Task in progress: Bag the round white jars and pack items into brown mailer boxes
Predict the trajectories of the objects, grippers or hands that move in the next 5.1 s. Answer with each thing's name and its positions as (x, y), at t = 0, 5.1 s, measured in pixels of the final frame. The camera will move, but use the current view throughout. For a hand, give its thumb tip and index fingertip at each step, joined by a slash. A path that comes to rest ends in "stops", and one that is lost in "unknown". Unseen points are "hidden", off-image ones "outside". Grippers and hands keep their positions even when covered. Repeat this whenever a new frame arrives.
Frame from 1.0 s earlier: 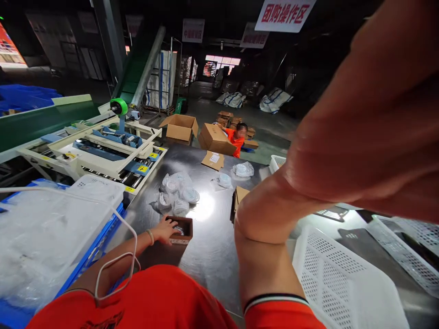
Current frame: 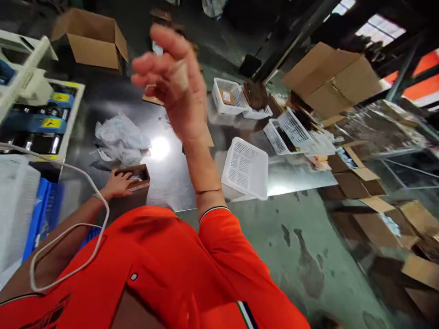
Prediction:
left hand: (130, 192)/(137, 179) (127, 177)/(127, 174)
right hand: (175, 60)/(140, 49) (146, 169)/(149, 170)

